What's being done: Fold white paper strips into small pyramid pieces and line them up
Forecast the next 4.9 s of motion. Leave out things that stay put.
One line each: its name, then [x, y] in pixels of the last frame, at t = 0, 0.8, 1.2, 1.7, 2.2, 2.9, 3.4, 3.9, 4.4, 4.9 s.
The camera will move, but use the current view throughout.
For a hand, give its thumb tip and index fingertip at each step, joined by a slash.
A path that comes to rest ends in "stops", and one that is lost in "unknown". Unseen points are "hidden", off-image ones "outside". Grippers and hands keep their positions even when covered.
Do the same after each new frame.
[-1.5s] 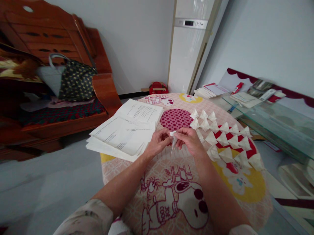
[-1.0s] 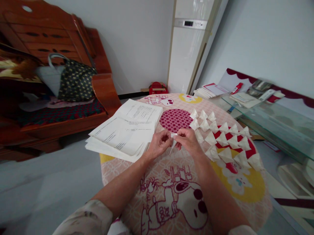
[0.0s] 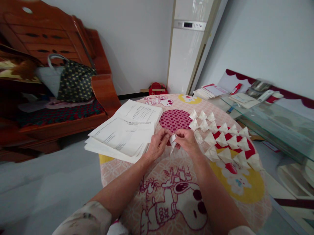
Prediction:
left hand: [170, 135]/[171, 137] [172, 135]/[169, 139] [173, 137]/[168, 144] [173, 141]/[174, 142] [173, 139]/[174, 138] [168, 135]/[168, 128] [158, 125]/[168, 127] [171, 139]/[168, 142] [174, 139]/[171, 136] [172, 138]/[169, 140]
right hand: [173, 138]/[175, 140] [172, 135]/[173, 142] [178, 132]/[179, 136] [177, 133]/[178, 137] [181, 129]/[181, 134] [180, 131]/[178, 128] [175, 137]/[173, 126] [178, 136]/[175, 134] [176, 135]/[175, 136] [174, 135]/[178, 138]

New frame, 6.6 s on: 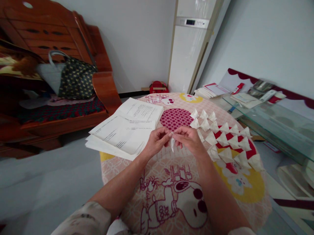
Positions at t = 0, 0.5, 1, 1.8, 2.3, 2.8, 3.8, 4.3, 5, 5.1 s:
small folded white paper: [172, 142] [166, 134] [166, 137] [171, 140] [171, 142] [168, 136] [172, 143] [179, 139] [179, 143] [179, 143]
left hand: [173, 135]/[170, 139] [164, 125]/[167, 128] [170, 132]/[170, 135] [174, 137]/[174, 136] [174, 135]/[173, 136] [168, 130]/[167, 132] [173, 134]/[173, 125] [173, 139]/[172, 138] [175, 147]/[171, 145] [174, 146]/[171, 144]
right hand: [173, 135]/[174, 137] [170, 145]/[170, 146] [171, 141]/[171, 144] [174, 137]/[176, 141] [174, 135]/[177, 142] [177, 129]/[177, 135] [174, 133]/[174, 137] [180, 132]/[180, 134] [179, 135]/[180, 138] [179, 135]/[181, 137]

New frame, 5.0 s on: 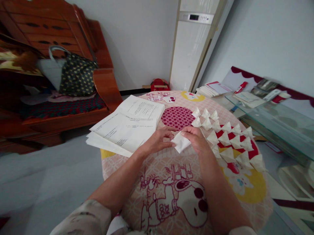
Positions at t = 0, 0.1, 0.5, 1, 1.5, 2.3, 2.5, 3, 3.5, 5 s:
small folded white paper: [181, 142] [180, 142] [179, 140] [180, 137] [178, 140] [171, 135] [172, 133] [174, 133] [170, 131] [172, 135]
left hand: [176, 146]/[172, 143] [176, 145]/[172, 143] [176, 141]/[171, 140] [178, 136]/[173, 139] [178, 136]/[173, 140] [170, 128]/[165, 135] [169, 128]/[165, 136] [171, 129]/[167, 136] [167, 125]/[161, 134] [172, 130]/[166, 137]
right hand: [181, 134]/[182, 136] [180, 133]/[182, 136] [181, 132]/[182, 135] [182, 129]/[182, 131] [180, 131]/[181, 133] [174, 133]/[174, 138] [167, 138]/[166, 138] [167, 139]/[168, 139] [169, 140]/[169, 144] [174, 136]/[175, 143]

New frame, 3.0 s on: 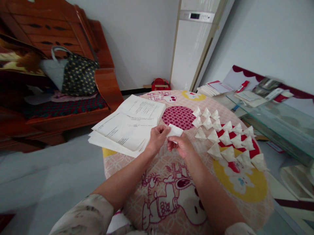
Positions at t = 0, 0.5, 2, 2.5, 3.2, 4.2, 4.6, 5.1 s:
small folded white paper: [175, 132] [171, 130] [173, 134] [175, 136] [178, 138] [179, 140] [180, 147] [178, 150]
left hand: [171, 128]/[167, 135] [168, 124]/[162, 133] [173, 129]/[167, 136] [176, 134]/[173, 137] [177, 133]/[174, 138] [175, 142]/[179, 138] [177, 154]/[181, 152] [174, 153]/[179, 153]
right hand: [168, 138]/[168, 138] [170, 139]/[169, 143] [174, 135]/[175, 142] [180, 135]/[180, 138] [180, 133]/[181, 138] unknown

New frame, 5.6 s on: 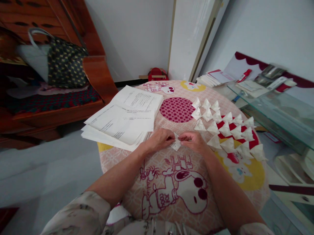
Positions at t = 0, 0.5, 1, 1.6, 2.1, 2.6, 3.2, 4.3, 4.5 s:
left hand: [173, 140]/[173, 143] [171, 136]/[170, 140] [171, 135]/[170, 137] [171, 135]/[170, 136] [171, 135]/[170, 136] [171, 134]/[170, 136] [169, 138]/[169, 137] [162, 140]/[165, 145] [166, 138]/[169, 142]
right hand: [181, 143]/[178, 140] [181, 140]/[183, 143] [183, 141]/[183, 142] [184, 139]/[185, 140] [184, 139]/[184, 140] [178, 137]/[175, 138] stops

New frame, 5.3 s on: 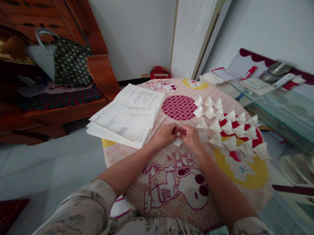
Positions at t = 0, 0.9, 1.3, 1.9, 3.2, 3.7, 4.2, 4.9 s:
small folded white paper: [178, 140] [179, 139] [181, 134] [182, 133] [180, 137] [180, 136] [180, 136] [184, 138]
left hand: [173, 135]/[177, 133] [175, 135]/[182, 132] [176, 130]/[176, 131] [175, 133]/[178, 132] [175, 137]/[174, 140] [175, 137]/[172, 140] [174, 136]/[172, 139] [177, 141]/[182, 144]
right hand: [180, 136]/[177, 133] [185, 133]/[185, 136] [182, 133]/[184, 138] [185, 133]/[181, 130] [186, 138]/[187, 142] stops

